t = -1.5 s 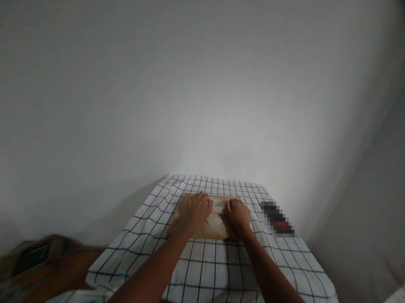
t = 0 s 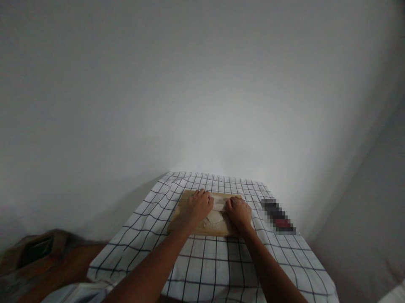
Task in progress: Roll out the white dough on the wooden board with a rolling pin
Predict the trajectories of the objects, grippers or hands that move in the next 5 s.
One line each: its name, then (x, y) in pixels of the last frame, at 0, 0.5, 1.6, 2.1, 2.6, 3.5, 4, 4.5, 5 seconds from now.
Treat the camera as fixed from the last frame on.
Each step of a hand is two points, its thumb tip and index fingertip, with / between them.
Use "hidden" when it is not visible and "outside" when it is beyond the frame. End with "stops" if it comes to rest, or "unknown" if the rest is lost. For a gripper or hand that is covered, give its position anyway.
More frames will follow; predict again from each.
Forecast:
light wooden rolling pin: (218, 207) (218, 207) (219, 207) (218, 207) (218, 207) (219, 207) (219, 207) (218, 209) (217, 216)
left hand: (209, 197)/(209, 199) (209, 197)/(209, 199) (210, 197)/(209, 199) (210, 197)/(210, 199) (210, 197)/(210, 198) (210, 197)/(209, 198) (209, 198)/(210, 199) (210, 202)/(211, 197) (208, 214)/(210, 206)
right hand: (230, 200)/(230, 205) (230, 200)/(230, 204) (230, 200)/(230, 205) (230, 200)/(231, 205) (231, 200)/(231, 205) (230, 200)/(230, 205) (230, 200)/(230, 205) (229, 206)/(228, 210) (229, 213)/(228, 215)

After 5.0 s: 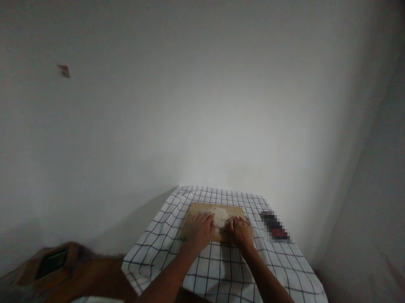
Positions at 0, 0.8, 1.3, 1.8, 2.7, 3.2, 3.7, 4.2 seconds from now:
light wooden rolling pin: (221, 224) (220, 227) (223, 216) (220, 214) (224, 220) (221, 212) (225, 217) (225, 214)
left hand: (214, 222)/(216, 215) (214, 229)/(216, 218) (218, 209)/(218, 207) (218, 205)/(215, 201) (218, 212)/(218, 208) (218, 202)/(215, 201) (220, 210)/(219, 206) unknown
right hand: (232, 221)/(231, 223) (231, 222)/(230, 224) (233, 213)/(232, 212) (232, 207)/(230, 205) (234, 214)/(233, 213) unknown

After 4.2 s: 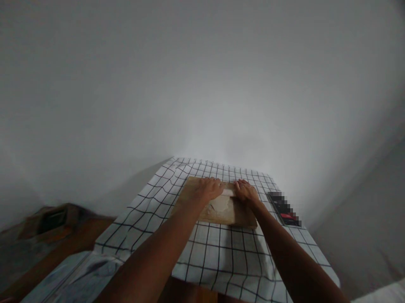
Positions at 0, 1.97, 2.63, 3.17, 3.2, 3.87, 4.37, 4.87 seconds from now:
right hand: (236, 187)/(234, 185) (234, 180)/(234, 180) (237, 187)/(235, 186) (240, 195)/(237, 190) (240, 194)/(237, 190) unknown

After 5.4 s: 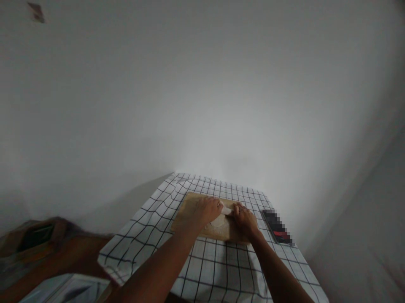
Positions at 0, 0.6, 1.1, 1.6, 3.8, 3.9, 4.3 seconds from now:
light wooden rolling pin: (225, 210) (223, 204) (222, 201) (221, 203) (222, 208) (222, 208) (222, 212)
left hand: (221, 203)/(219, 205) (222, 194)/(219, 196) (223, 187)/(218, 190) (219, 195)/(216, 194) unknown
right hand: (236, 212)/(234, 209) (231, 201)/(230, 204) (233, 196)/(233, 199) (232, 201)/(231, 205) (235, 206)/(232, 207) (235, 207)/(232, 208) (236, 210)/(232, 211)

